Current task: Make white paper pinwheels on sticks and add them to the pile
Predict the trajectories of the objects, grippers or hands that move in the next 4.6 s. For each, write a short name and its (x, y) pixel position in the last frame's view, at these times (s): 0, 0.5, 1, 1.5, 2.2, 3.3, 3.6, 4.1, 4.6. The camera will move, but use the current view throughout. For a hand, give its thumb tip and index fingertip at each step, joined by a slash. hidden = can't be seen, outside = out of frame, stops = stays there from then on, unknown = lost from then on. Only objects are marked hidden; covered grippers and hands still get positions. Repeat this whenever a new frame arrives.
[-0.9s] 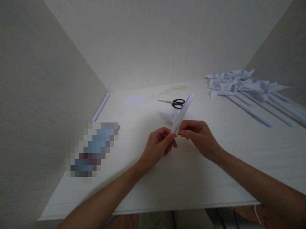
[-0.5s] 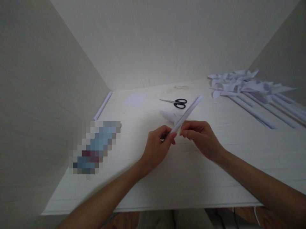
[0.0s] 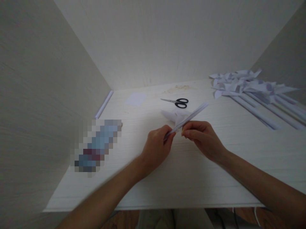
white rolled paper stick: (180, 124) (177, 125) (173, 126) (174, 127) (176, 130) (180, 127) (181, 127) (177, 131) (176, 132)
left hand: (175, 133)/(172, 139) (170, 132)/(168, 135) (169, 132)/(166, 134) (171, 133)/(169, 134) (173, 134)/(171, 136) (179, 134)/(178, 141) (179, 135)/(178, 142) stops
right hand: (184, 133)/(184, 136) (187, 131)/(188, 133) (180, 131)/(181, 134) (177, 130)/(175, 134) (176, 128)/(176, 136) (176, 132)/(174, 129) (176, 131)/(178, 134) (180, 129)/(175, 131) (178, 128)/(178, 126)

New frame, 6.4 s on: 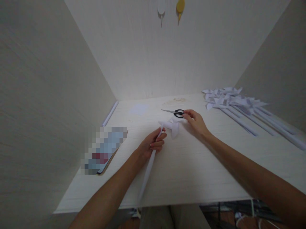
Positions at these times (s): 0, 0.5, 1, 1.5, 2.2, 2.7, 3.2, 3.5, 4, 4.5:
white rolled paper stick: (151, 163) (156, 148) (160, 136) (169, 145) (182, 111) (184, 112) (188, 111) (188, 112) (168, 141) (188, 112)
white paper pinwheel head: (174, 125) (174, 125) (178, 117) (186, 123) (196, 117) stops
left hand: (161, 129)/(165, 132) (168, 123)/(166, 123) (172, 114)/(172, 119) (181, 117)/(181, 123) (183, 112)/(187, 118) (185, 113)/(188, 118) (186, 114)/(188, 124) (187, 116)/(187, 124) (189, 111)/(190, 119) (190, 114)/(190, 122)
right hand: (184, 115)/(183, 113) (188, 126)/(184, 126) (187, 120)/(184, 119) (188, 122)/(189, 120) (200, 117)/(199, 115) (198, 118)/(197, 118) (196, 120)/(196, 120) (195, 120)/(195, 121) stops

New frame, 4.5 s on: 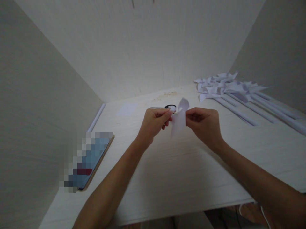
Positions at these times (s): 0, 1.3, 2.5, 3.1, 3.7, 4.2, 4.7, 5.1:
left hand: (175, 113)/(175, 122) (173, 114)/(177, 113) (172, 110)/(176, 110) (172, 112)/(177, 108) (173, 116)/(181, 115) (173, 111)/(175, 113) stops
right hand: (181, 117)/(180, 120) (180, 114)/(182, 112) (183, 117)/(180, 122) (183, 116)/(183, 122) (184, 120)/(185, 127) (181, 120)/(183, 127) (179, 121)/(179, 127) (180, 122)/(179, 127)

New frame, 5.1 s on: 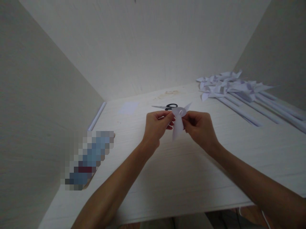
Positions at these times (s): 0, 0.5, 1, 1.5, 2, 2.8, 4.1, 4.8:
white rolled paper stick: hidden (154, 145) (157, 145) (159, 139) (161, 135) (169, 112) (270, 112) (298, 123)
white paper pinwheel head: (179, 117) (177, 114) (174, 109) (149, 99) (157, 95) (153, 89) (231, 92) (239, 91)
left hand: (176, 114)/(178, 114) (175, 113)/(178, 112) (169, 111)/(171, 111) (154, 105)/(154, 104) (164, 120)/(166, 119) (160, 121)/(161, 118) (162, 124)/(162, 120) (164, 124)/(164, 121)
right hand: (182, 121)/(181, 127) (181, 118)/(182, 123) (186, 114)/(185, 117) (158, 144)/(164, 150) (161, 135)/(165, 141) (182, 127)/(182, 129) (261, 122)/(263, 122) (259, 113)/(259, 118)

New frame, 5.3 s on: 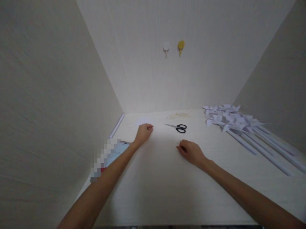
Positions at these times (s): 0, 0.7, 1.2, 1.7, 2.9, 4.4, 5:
white square paper sheet: (142, 122) (147, 120) (149, 122) (171, 141) (182, 159) (186, 167) (187, 167)
left hand: (152, 130)/(154, 129) (147, 124)/(148, 123) (148, 125)/(149, 120) (169, 148)/(172, 151) (175, 171)/(178, 162) (178, 182)/(182, 175) (178, 182)/(183, 175)
right hand: (179, 146)/(183, 152) (179, 146)/(182, 152) (179, 147)/(182, 152) (182, 146)/(178, 139) (190, 159)/(186, 162) (187, 153)/(188, 158) (187, 154)/(188, 158)

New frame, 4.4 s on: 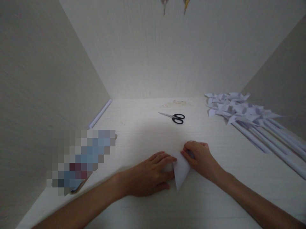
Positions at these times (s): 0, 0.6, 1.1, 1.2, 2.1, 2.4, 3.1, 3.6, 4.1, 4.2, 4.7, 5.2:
white square paper sheet: (181, 167) (182, 167) (181, 167) (181, 168) (182, 168) (180, 156) (179, 163) (181, 158) (172, 147) stops
left hand: (169, 188)/(175, 178) (169, 188)/(176, 178) (168, 187)/(176, 178) (168, 187)/(176, 177) (169, 181)/(179, 170) (168, 176)/(176, 164) (168, 173)/(175, 164) (166, 170)/(173, 162) (162, 157)/(169, 150) stops
right hand: (183, 150)/(184, 156) (183, 151)/(184, 156) (183, 151)/(184, 156) (183, 151)/(184, 156) (183, 151)/(181, 149) (181, 194)/(170, 165) (196, 189)/(184, 159) outside/(174, 199) (185, 168)/(174, 148) (186, 154)/(177, 139) (184, 197)/(168, 167) (183, 148)/(179, 133)

